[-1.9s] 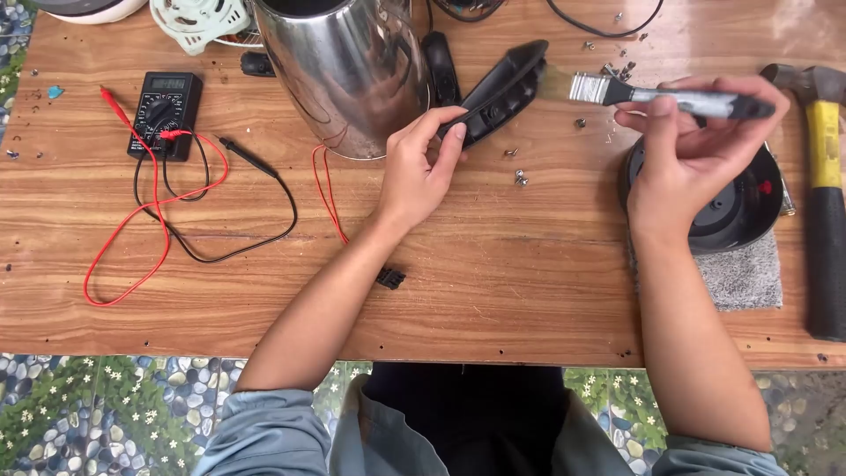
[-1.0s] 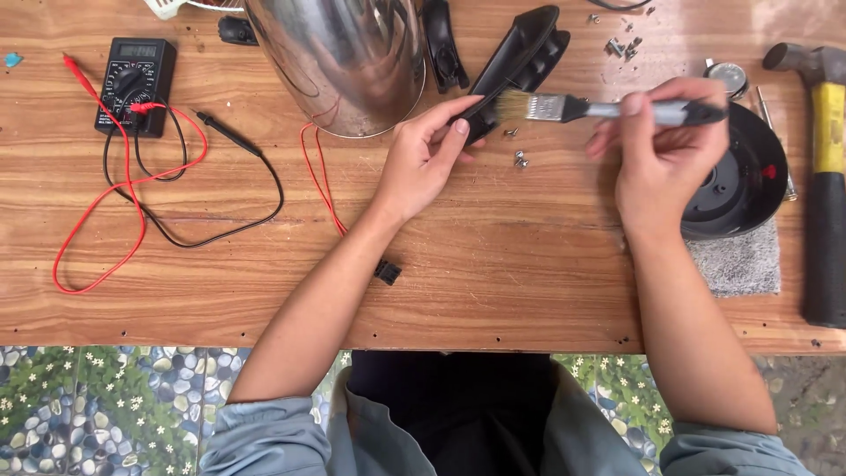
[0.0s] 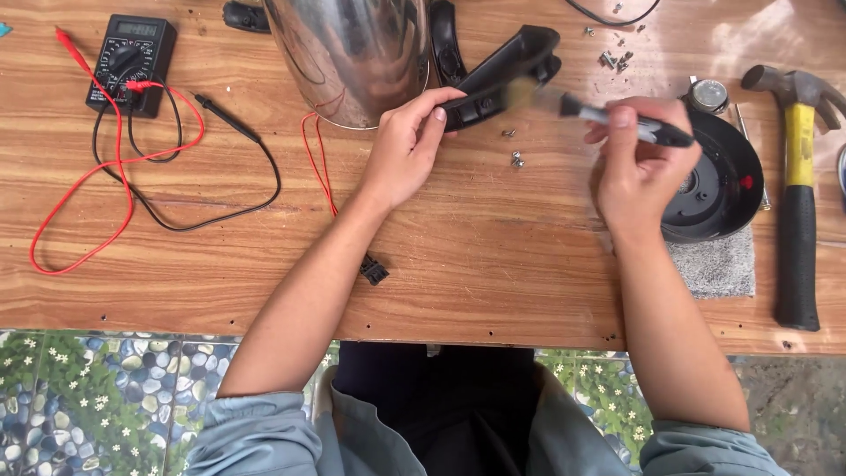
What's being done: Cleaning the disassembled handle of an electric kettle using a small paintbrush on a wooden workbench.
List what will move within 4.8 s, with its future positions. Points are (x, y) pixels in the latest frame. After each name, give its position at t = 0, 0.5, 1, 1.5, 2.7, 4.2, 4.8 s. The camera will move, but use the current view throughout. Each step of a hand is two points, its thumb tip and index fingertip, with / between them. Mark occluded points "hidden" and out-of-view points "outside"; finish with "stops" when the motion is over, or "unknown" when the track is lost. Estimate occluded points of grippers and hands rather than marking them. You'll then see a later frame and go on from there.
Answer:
black plastic kettle handle: (500, 75) (501, 80) (500, 96) (510, 97) (508, 115) stops
small paintbrush with grey and black handle: (599, 115) (625, 106) (655, 98) (646, 100) (639, 116) (642, 113) (621, 124)
left hand: (441, 109)/(466, 96) (442, 105)/(463, 93) (423, 92)/(451, 98) (477, 125)/(463, 97) (452, 148)/(446, 107) (453, 153)/(442, 105) (459, 155)/(448, 102)
right hand: (621, 108)/(614, 110) (653, 94)/(644, 106) (686, 88)/(673, 97) (661, 82)/(646, 96) (636, 101)/(636, 111) (674, 101)/(665, 114) (653, 125)/(651, 124)

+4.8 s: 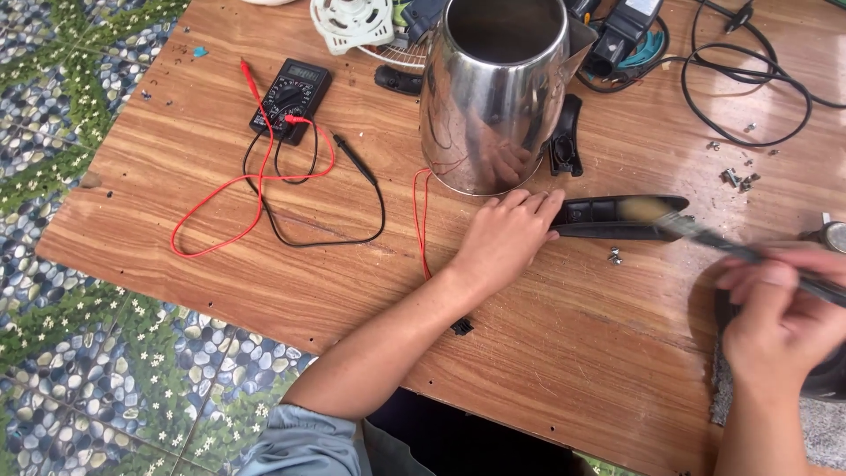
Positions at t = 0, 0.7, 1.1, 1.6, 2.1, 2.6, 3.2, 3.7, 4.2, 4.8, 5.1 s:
black plastic kettle handle: (616, 217) (628, 212) (645, 223) (645, 221) (641, 223) (633, 219) (638, 199) (637, 199) (639, 200) (634, 204) (632, 206)
small paintbrush with grey and black handle: (740, 251) (715, 249) (683, 269) (682, 267) (749, 275) (810, 262) (689, 243) (700, 240) (716, 235) (722, 240) (706, 255)
left hand: (554, 238)/(556, 189) (558, 238)/(564, 180) (574, 246)/(590, 174) (581, 248)/(593, 174) (585, 251)/(593, 178) (575, 244)/(586, 200) (583, 226)/(570, 199) (583, 233)/(573, 201) (584, 239)/(576, 202) (580, 247)/(577, 217) (576, 245)/(572, 217)
right hand: (779, 262)/(778, 261) (745, 250)/(747, 249) (703, 267)/(712, 266) (694, 259)/(703, 264) (790, 278)/(785, 285) outside (699, 245)/(696, 239) (709, 243)/(705, 237) (716, 235)/(715, 228) (728, 235)/(723, 241) (713, 254)/(707, 254)

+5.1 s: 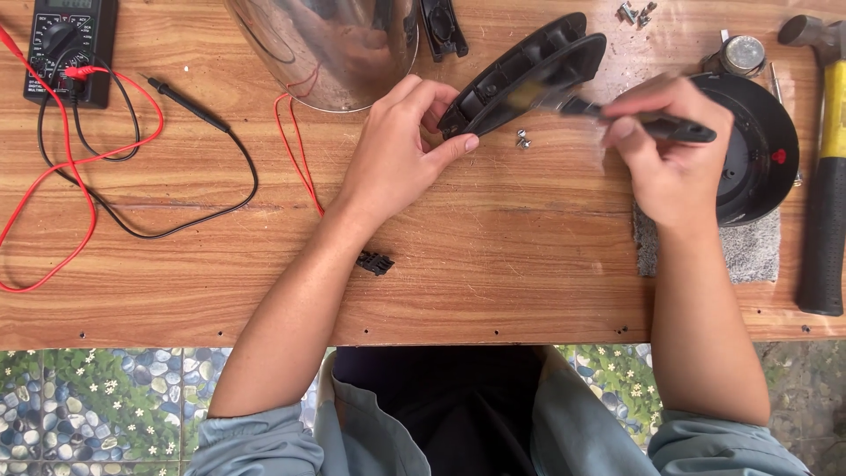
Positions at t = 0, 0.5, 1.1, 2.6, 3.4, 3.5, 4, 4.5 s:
black plastic kettle handle: (525, 77) (522, 78) (519, 81) (516, 80) (513, 82) (515, 81) (506, 65) (499, 61)
small paintbrush with grey and black handle: (611, 115) (621, 124) (606, 132) (572, 135) (604, 108) (626, 92) (604, 85) (612, 74)
left hand: (476, 143)/(463, 109) (477, 143)/(458, 113) (479, 154)/(457, 121) (478, 158)/(450, 126) (478, 161)/(450, 126) (478, 157)/(451, 125) (479, 140)/(447, 121) (474, 132)/(445, 119)
right hand: (618, 112)/(612, 113) (632, 115)/(626, 124) (618, 130)/(611, 130) (573, 141)/(569, 134) (603, 103)/(605, 117) (648, 71)/(645, 96) (603, 100)/(613, 87) (624, 88)/(621, 85)

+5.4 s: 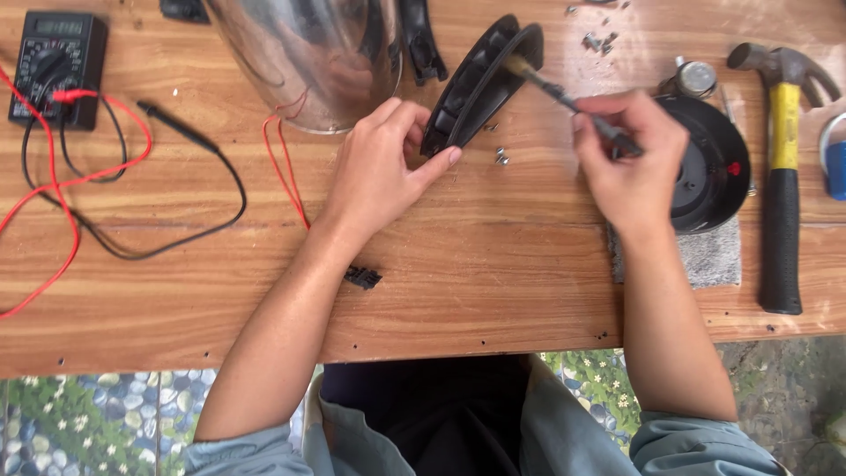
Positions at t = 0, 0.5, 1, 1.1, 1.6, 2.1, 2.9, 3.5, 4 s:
small paintbrush with grey and black handle: (574, 106) (570, 107) (565, 116) (544, 132) (559, 118) (543, 137) (545, 141) (541, 142) (532, 140)
left hand: (455, 152)/(430, 137) (453, 161)/(435, 133) (454, 152)/(437, 130) (454, 151)/(436, 130) (451, 149)/(434, 124) (453, 155)/(434, 128) (450, 164)/(429, 121) (443, 170)/(429, 136) (433, 175)/(423, 139)
right hand: (580, 114)/(581, 111) (573, 114)/(569, 102) (562, 123)/(558, 120) (540, 148)/(538, 146) (561, 130)/(559, 125) (543, 147)/(541, 146) (550, 155)/(544, 141) (540, 147)/(533, 137) (527, 154)/(514, 138)

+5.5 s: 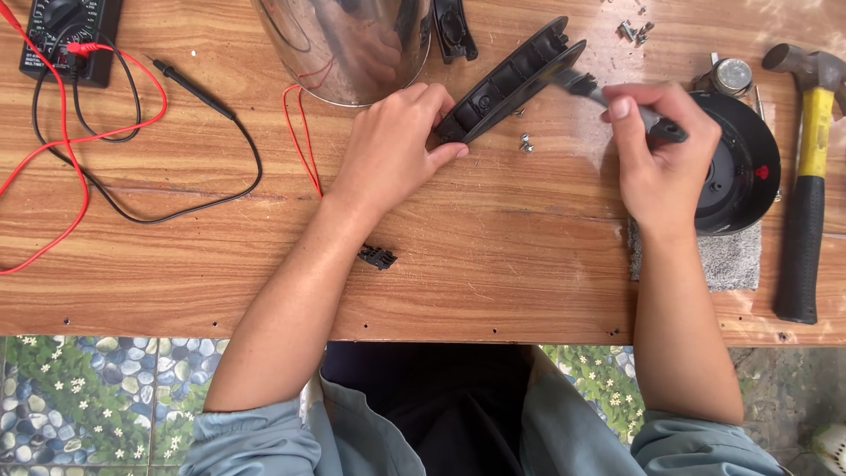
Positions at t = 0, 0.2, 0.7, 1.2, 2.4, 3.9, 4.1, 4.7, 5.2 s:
small paintbrush with grey and black handle: (611, 102) (599, 101) (563, 127) (564, 131) (588, 110) (617, 97) (592, 114) (605, 113) (586, 124)
right hand: (618, 94)/(607, 95) (595, 102)/(594, 95) (563, 134)/(549, 121) (565, 142)/(551, 122) (626, 100)/(604, 91) (643, 95)/(636, 90) (619, 107)/(607, 106) (625, 107)/(619, 101) (610, 113)/(599, 110)

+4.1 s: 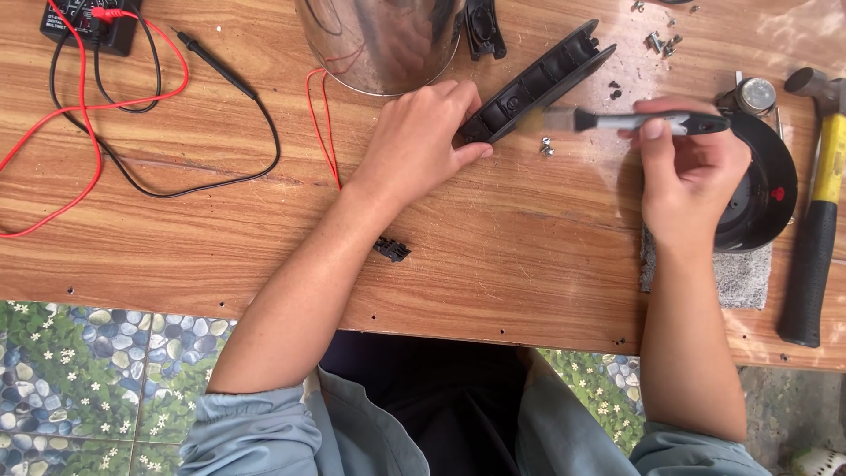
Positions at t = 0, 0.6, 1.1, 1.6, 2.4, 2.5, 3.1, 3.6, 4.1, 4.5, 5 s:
small paintbrush with grey and black handle: (624, 122) (638, 121) (616, 131) (635, 110) (606, 118) (600, 123) (619, 118) (611, 123) (629, 114) (655, 108) (627, 119)
left hand: (492, 156)/(465, 117) (493, 158)/(468, 115) (493, 157)/(470, 115) (492, 157)/(467, 119) (492, 159)/(470, 115) (493, 160)/(471, 114) (492, 159)/(469, 119) (492, 157)/(515, 90) (490, 157)/(517, 98) (486, 157)/(514, 98) (486, 159)/(525, 93)
right hand: (653, 116)/(639, 115) (660, 116)/(653, 110) (643, 122)/(631, 118) (661, 106)/(654, 101) (637, 111)/(622, 114) (631, 114)/(613, 118) (641, 114)/(623, 110) (642, 117)/(628, 113) (653, 107)/(645, 106) (687, 101)/(680, 106) (648, 114)/(644, 112)

